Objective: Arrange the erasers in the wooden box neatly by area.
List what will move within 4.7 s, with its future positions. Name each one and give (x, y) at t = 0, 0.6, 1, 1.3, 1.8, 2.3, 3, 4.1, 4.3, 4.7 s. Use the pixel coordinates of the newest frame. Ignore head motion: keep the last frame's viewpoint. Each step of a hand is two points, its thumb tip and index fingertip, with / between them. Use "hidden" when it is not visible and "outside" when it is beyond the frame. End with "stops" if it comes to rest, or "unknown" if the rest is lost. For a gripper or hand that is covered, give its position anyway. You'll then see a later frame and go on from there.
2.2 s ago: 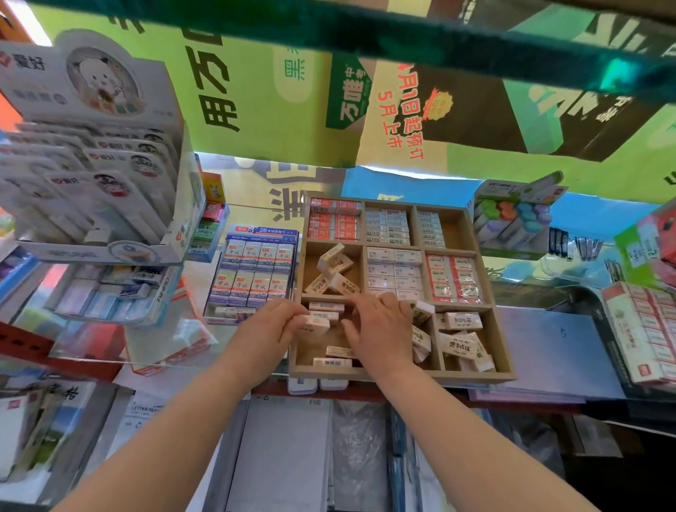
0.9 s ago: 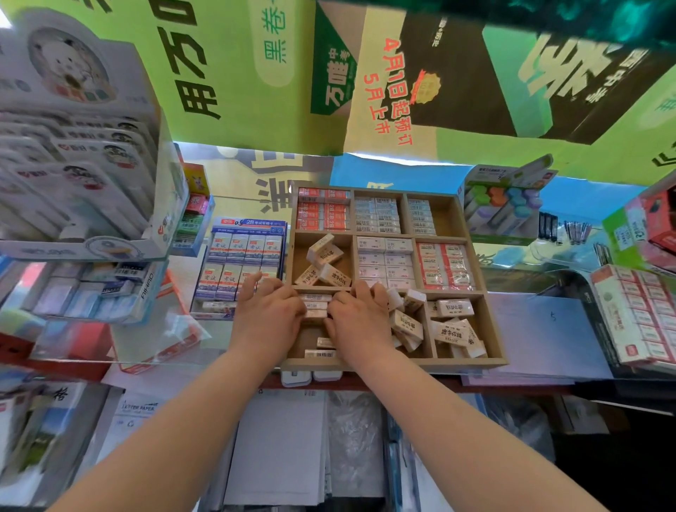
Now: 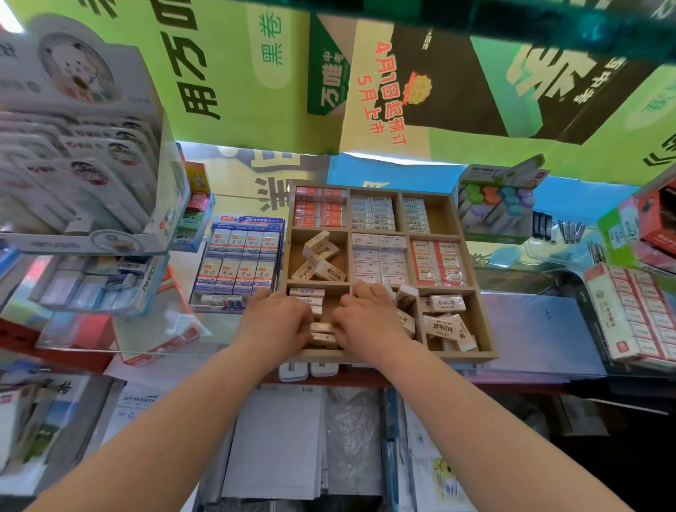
white eraser in printed sleeve: (321, 327) (316, 320) (315, 320) (304, 316) stops
white eraser in printed sleeve: (322, 339) (320, 337) (318, 329) (304, 324) stops
white eraser in printed sleeve: hidden hidden hidden (378, 296) (378, 296) (378, 296) (374, 296) (306, 332) stops
left hand: (315, 322)/(315, 317) (316, 325)/(315, 308) (314, 323)/(313, 304) (304, 322)/(308, 279) (287, 315)/(281, 274) (293, 326)/(283, 277) (292, 322)/(278, 279) (303, 333)/(303, 315) (300, 325)/(299, 315) (299, 320)/(298, 312)
right hand: (328, 319)/(331, 317) (323, 305)/(321, 299) (325, 330)/(329, 318) (313, 317)/(321, 306) (319, 314)/(315, 294) (313, 315)/(301, 295) (377, 287)/(378, 278) (312, 332)/(306, 321) (311, 329)/(305, 316) (324, 328)/(312, 319)

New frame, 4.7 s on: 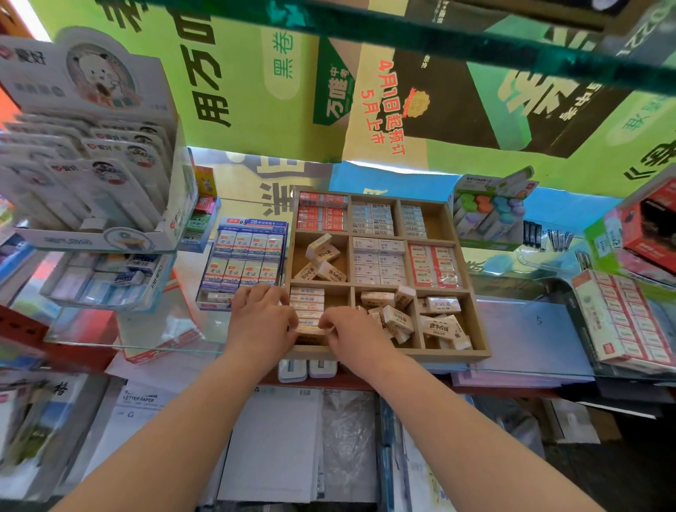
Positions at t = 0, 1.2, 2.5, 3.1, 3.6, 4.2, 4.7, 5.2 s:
white eraser in printed sleeve: (312, 331) (306, 338) (315, 323) (323, 316) (318, 336) stops
left hand: (303, 318)/(301, 311) (297, 322)/(298, 313) (300, 302)/(302, 333) (319, 320)/(329, 310) (313, 330)/(319, 322) (309, 322)/(315, 301) (313, 324)/(316, 302) (322, 305)/(325, 290)
right hand: (327, 325)/(315, 317) (323, 326)/(322, 322) (324, 319)/(323, 310) (337, 319)/(329, 295) (320, 325)/(316, 320) (318, 318)/(317, 315) (406, 294)/(405, 278) (395, 299)/(405, 290)

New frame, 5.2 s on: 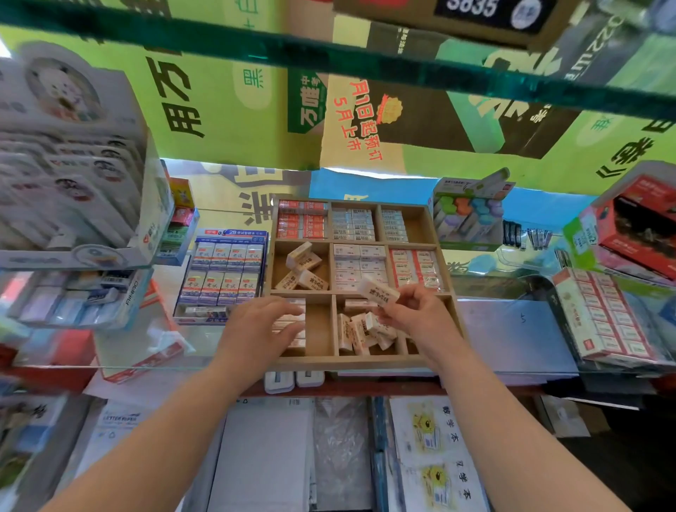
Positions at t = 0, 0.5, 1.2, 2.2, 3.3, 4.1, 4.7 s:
white eraser in printed sleeve: (378, 291) (302, 313) (316, 337) hidden (291, 353) stops
left hand: (301, 316)/(303, 300) (313, 323)/(319, 322) (287, 333)/(294, 324) (276, 323)/(280, 304) (277, 330)/(268, 294) (286, 329)/(278, 299) (322, 339)/(325, 316)
right hand: (375, 306)/(383, 297) (294, 339)/(304, 336) (318, 332)/(316, 328) (316, 332)/(311, 334) (304, 329)/(292, 315) (303, 276)/(306, 275) (319, 260)/(316, 257)

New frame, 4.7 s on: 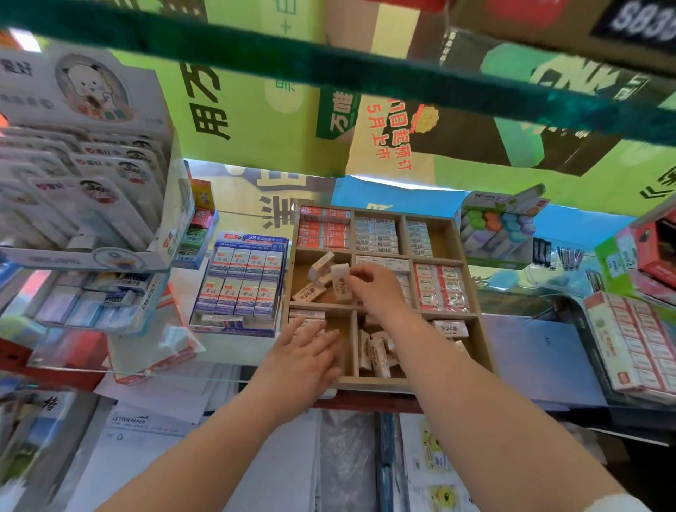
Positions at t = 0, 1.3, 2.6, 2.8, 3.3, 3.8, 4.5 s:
white eraser in printed sleeve: (341, 282) (333, 356) stops
white eraser in printed sleeve: (321, 265) (321, 265) (342, 276) (352, 301) (344, 319) (340, 330) (335, 344)
left hand: (344, 359)/(346, 333) (312, 359)/(302, 317) (305, 371)/(298, 314) (318, 361)/(317, 321) (341, 310)/(340, 302) (344, 335)/(349, 327) (301, 341)/(304, 314)
right hand: (343, 273)/(339, 269) (329, 337)/(331, 331) (342, 265)/(339, 252) (354, 299)/(353, 284) (342, 319)/(343, 312) (355, 331)/(343, 321) (327, 345)/(330, 334)

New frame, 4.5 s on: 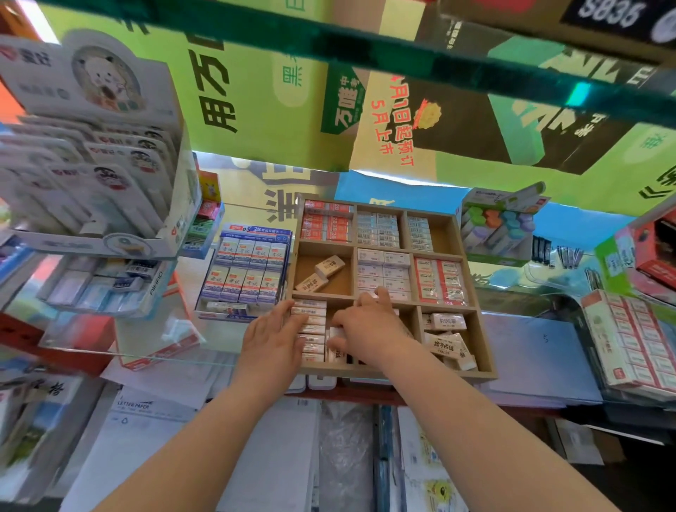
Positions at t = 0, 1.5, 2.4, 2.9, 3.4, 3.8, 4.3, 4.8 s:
white eraser in printed sleeve: (361, 340) (361, 340) (375, 338) (381, 336) (376, 338) (354, 314) (364, 302) (383, 312)
white eraser in printed sleeve: hidden hidden (399, 334) (395, 328) (397, 323) (388, 328) (374, 325) (384, 329)
left hand: (302, 329)/(306, 303) (339, 373)/(339, 340) (376, 339)/(376, 312) (381, 343)/(374, 320) (372, 331)/(382, 306) (342, 312)/(344, 298) (353, 300)/(358, 279) (375, 305)/(379, 294)
right hand: (327, 333)/(330, 323) (338, 258)/(330, 248) (394, 327)/(394, 319) (396, 336)/(395, 311) (396, 331)/(389, 309) (381, 335)/(377, 302) (382, 336)/(374, 312) (392, 328)/(381, 314)

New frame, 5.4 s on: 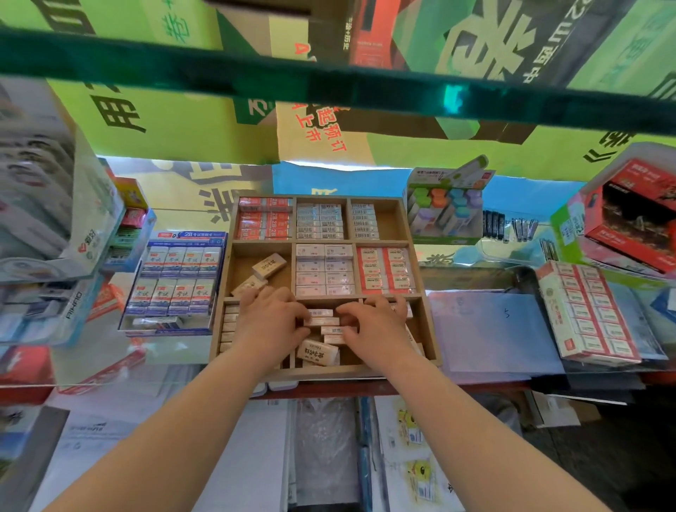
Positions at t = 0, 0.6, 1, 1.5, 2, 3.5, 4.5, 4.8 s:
white eraser in printed sleeve: (322, 322) (336, 332) (336, 332) (321, 323) stops
white eraser in printed sleeve: (332, 330) (332, 330) (332, 330) (319, 332) stops
left hand: (312, 319)/(313, 305) (312, 310)/(309, 298) (303, 314)/(300, 290) (309, 334)/(302, 301) (309, 335)/(304, 297) (296, 338)/(299, 330) (316, 349)/(318, 330) (312, 339)/(315, 313)
right hand: (344, 317)/(334, 300) (354, 311)/(343, 293) (348, 334)/(342, 318) (329, 331)/(331, 309) (343, 331)/(333, 312) (327, 351)/(335, 325) (331, 351)/(321, 337) (336, 339)/(329, 328)

